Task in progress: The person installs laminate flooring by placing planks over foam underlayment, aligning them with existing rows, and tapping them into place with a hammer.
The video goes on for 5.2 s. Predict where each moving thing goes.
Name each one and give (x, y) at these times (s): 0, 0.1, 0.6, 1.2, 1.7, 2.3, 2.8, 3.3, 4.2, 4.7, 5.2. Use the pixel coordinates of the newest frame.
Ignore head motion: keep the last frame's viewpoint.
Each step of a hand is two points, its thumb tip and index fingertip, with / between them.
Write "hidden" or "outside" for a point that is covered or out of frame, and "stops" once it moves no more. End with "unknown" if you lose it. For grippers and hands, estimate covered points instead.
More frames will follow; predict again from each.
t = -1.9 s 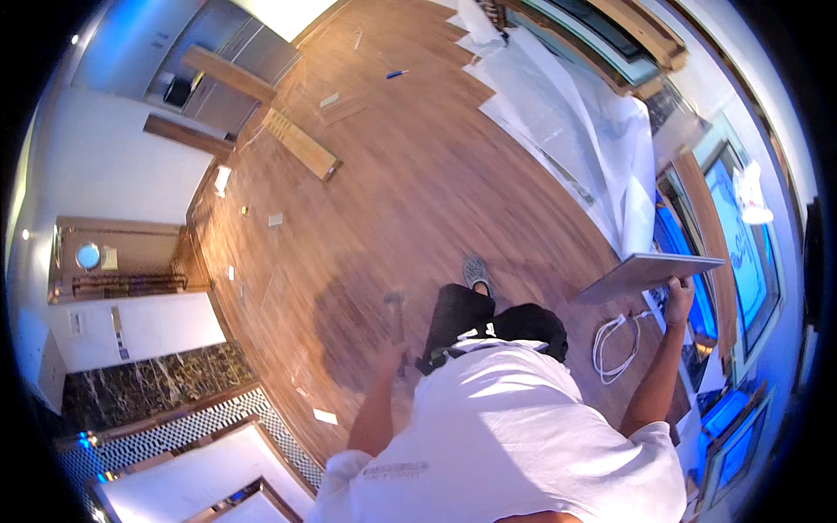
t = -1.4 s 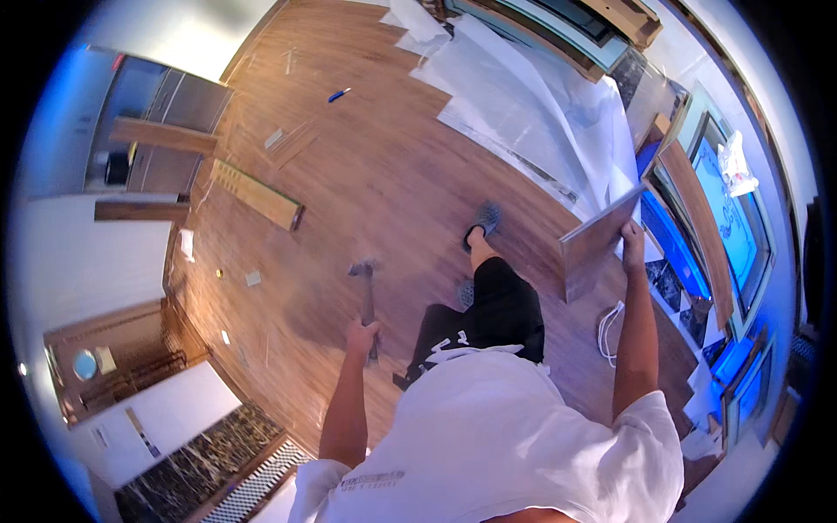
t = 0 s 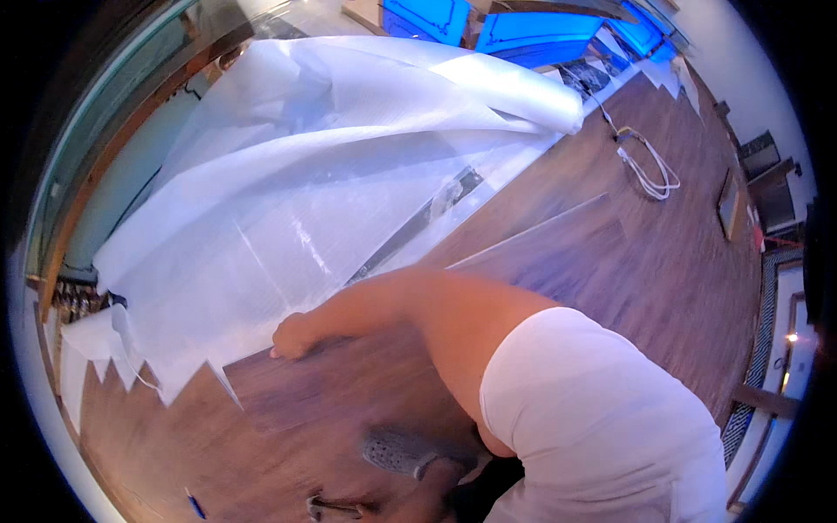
wood-look laminate plank: (438, 298) (438, 306) (392, 335) (367, 375) (302, 386) (317, 411) (253, 462) (235, 459) (219, 466) (256, 436) (256, 436)
wood-look laminate plank: (438, 298) (435, 306) (401, 329) (379, 362) (320, 364) (326, 399) (267, 438) (247, 449) (219, 469) (233, 466) (233, 466)
white foam underlayment roll: (477, 81) (477, 81) (477, 81) (477, 81) (477, 81) (477, 81) (477, 81) (477, 81) (477, 81) (471, 55) (559, 58)
left hand: (350, 483)/(356, 490) (351, 476)/(356, 483) (363, 493)/(364, 498) (376, 495)/(376, 505) (378, 380)/(381, 368) (312, 435)/(309, 423) (290, 447)/(285, 433) (288, 460)/(290, 447) (228, 425)/(221, 426) (410, 228)/(402, 205) (428, 235)/(423, 220)
right hand: (277, 358)/(291, 347) (278, 342)/(289, 333) (309, 344)/(326, 330) (332, 360)/(337, 336) (280, 348)/(286, 330) (493, 269)/(503, 259) (322, 339)/(345, 320) (243, 416)/(248, 408) (553, 166)/(555, 155) (521, 103)/(525, 85) (565, 68)/(575, 64)

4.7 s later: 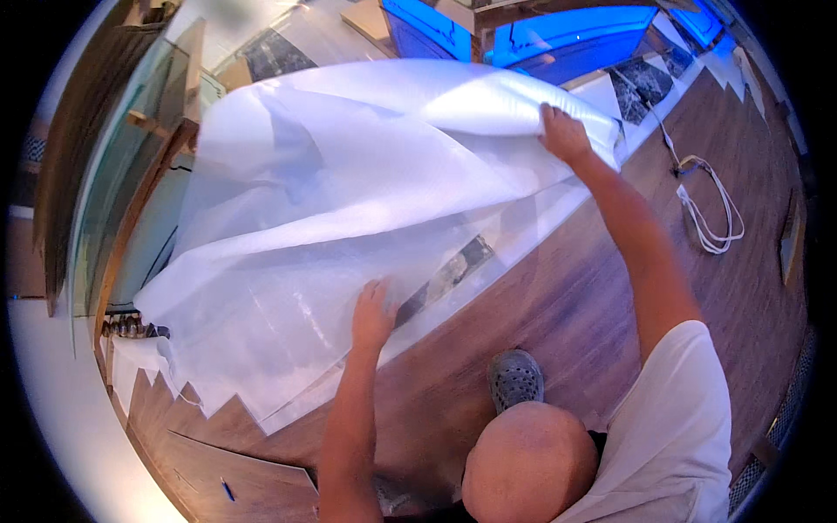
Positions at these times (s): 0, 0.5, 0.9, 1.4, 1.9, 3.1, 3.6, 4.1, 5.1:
wood-look laminate plank: (255, 481) (255, 481) (255, 481) (255, 481) (255, 481) (255, 481) (255, 481) (237, 498) (239, 482)
white foam underlayment roll: (451, 98) (569, 125) (504, 90) (446, 75) (507, 69) (504, 113) (246, 229) stops
left hand: (396, 306)/(388, 282) (415, 315)/(410, 299) (456, 262)/(452, 236) (498, 154)/(489, 132) (500, 181)/(492, 150) (516, 180)/(510, 154) (500, 236)/(488, 212) (298, 470)/(294, 465) (316, 502)/(324, 506)
right hand: (541, 136)/(546, 111) (593, 105)/(609, 94) (576, 118)/(591, 90) (606, 198)/(634, 167) (646, 166)/(668, 149) (540, 137)/(521, 114) (502, 199)/(481, 181) (500, 196)/(492, 176) (299, 347)/(290, 334)

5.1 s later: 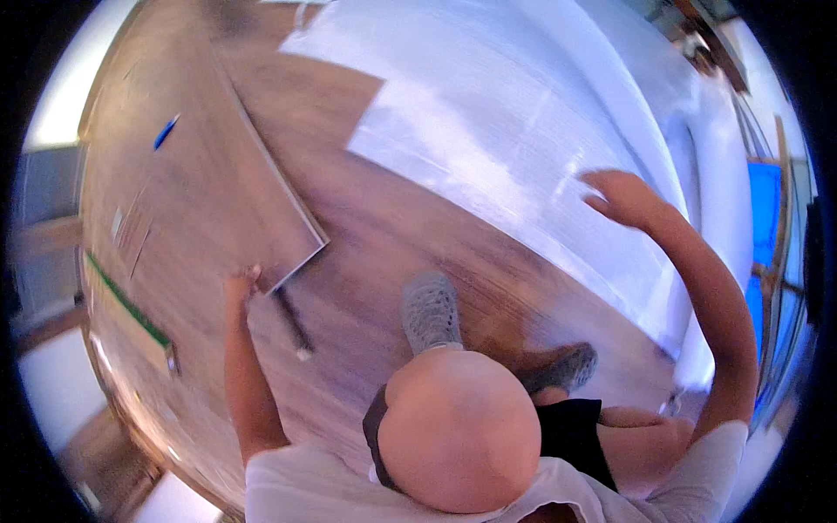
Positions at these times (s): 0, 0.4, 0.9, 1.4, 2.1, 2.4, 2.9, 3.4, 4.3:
wood-look laminate plank: (229, 163) (442, 197) (544, 203) (585, 241) (533, 197) (513, 186) (498, 180) (489, 175) (480, 163)
left hand: (256, 268)/(256, 279) (412, 278)/(413, 272) (301, 157)/(307, 152) (373, 195)/(374, 184) (442, 200)/(439, 208) (429, 193)/(435, 201) stops
right hand: (589, 200)/(584, 179) (402, 159)/(408, 162) (606, 204)/(611, 224) (604, 210)/(604, 231) (631, 235)/(637, 251) (625, 228)/(631, 243) (626, 224)/(636, 242) (630, 222)/(639, 239) (645, 226)/(657, 245)

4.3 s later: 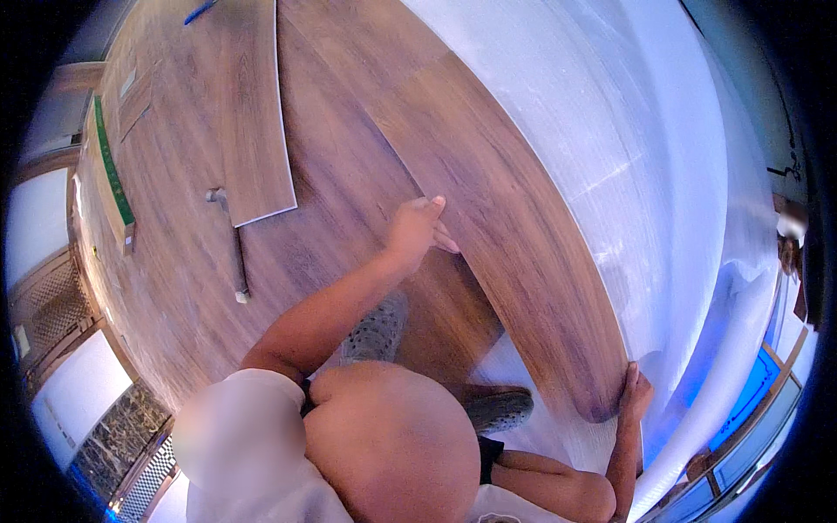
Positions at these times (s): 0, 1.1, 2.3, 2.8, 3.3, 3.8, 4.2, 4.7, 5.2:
claw hammer: (235, 243) (235, 243) (235, 243) (235, 243) (227, 240) (245, 278) (282, 211) (656, 282) (615, 148)
wood-look laminate plank: (523, 222) (523, 231) (546, 293) (527, 284) (525, 270) stops
left hand: (440, 196)/(445, 211) (443, 196)/(404, 148) (443, 196)/(403, 138) (419, 209)/(393, 153) (245, 259)/(226, 251) (266, 283)/(267, 289) (330, 262)/(314, 244) (527, 236)/(558, 217) (549, 231)/(573, 215)
right hand: (634, 360)/(630, 380) (614, 332)/(609, 344) (584, 348)/(606, 342) (584, 345)/(607, 338) (615, 327)/(626, 329) (566, 342)/(577, 327) (388, 275)/(416, 250) (654, 244)/(654, 259) (612, 154)/(629, 153)

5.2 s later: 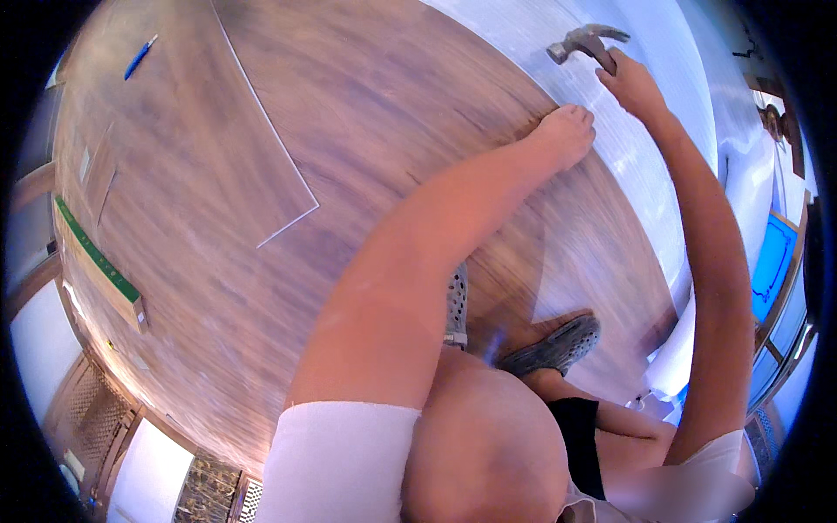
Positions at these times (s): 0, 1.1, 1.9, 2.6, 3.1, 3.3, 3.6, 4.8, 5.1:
claw hammer: (605, 63) (630, 120) (585, 371) (583, 362) (583, 362) (583, 362) (583, 362) hidden hidden
wood-look laminate plank: (242, 131) (242, 131) (242, 131) (242, 131) (242, 131) (242, 131) (242, 131) (194, 70) (201, 68)
left hand: (563, 154)/(580, 132) (552, 151)/(554, 139) (596, 218)/(615, 203) (623, 242)/(634, 224) (609, 242)/(622, 221) (611, 238)/(625, 217) (606, 221)/(616, 188) (270, 200)/(238, 216) (281, 206)/(243, 224)
right hand: (599, 69)/(611, 65) (635, 144)/(639, 131) (608, 347)/(604, 352) (665, 317)/(671, 311) (656, 307)/(661, 302) (652, 302)/(659, 291) (638, 283)/(652, 272) (654, 226)/(653, 214) (428, 134)/(415, 126)

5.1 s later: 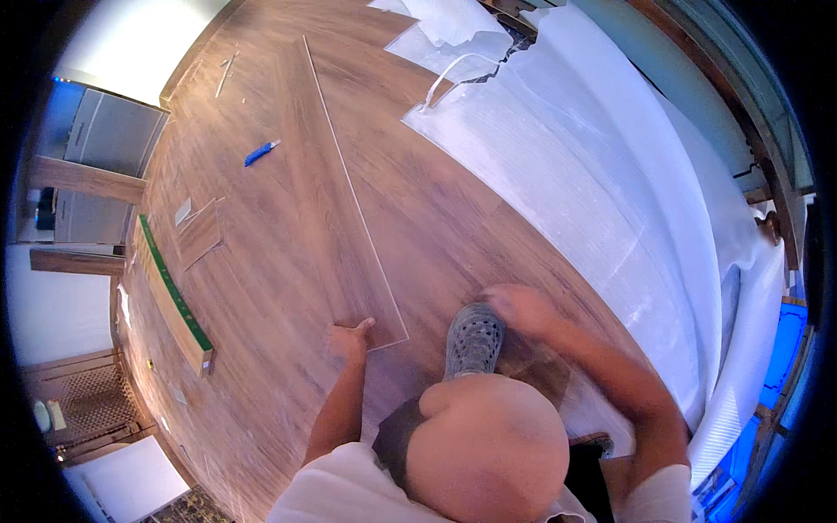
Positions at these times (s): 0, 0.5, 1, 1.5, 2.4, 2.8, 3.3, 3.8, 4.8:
wood-look laminate plank: (327, 196) (383, 179) (530, 224) (552, 247) (557, 208) (554, 204) (546, 203) (546, 204) (554, 210)
left hand: (370, 324)/(334, 328) (440, 300)/(441, 308) (335, 160)/(345, 160) (468, 223)/(471, 229) (501, 190)/(498, 201) (496, 190)/(494, 201) (494, 191)/(495, 201) (492, 196)/(495, 207) (490, 193)/(490, 202)
right hand: (496, 303)/(488, 293) (462, 205)/(479, 219) (663, 276)/(664, 299) (659, 306)/(660, 315) (688, 283)/(685, 302) (687, 281)/(685, 301) (691, 286)/(689, 310) (694, 288)/(691, 313) (693, 280)/(691, 302)

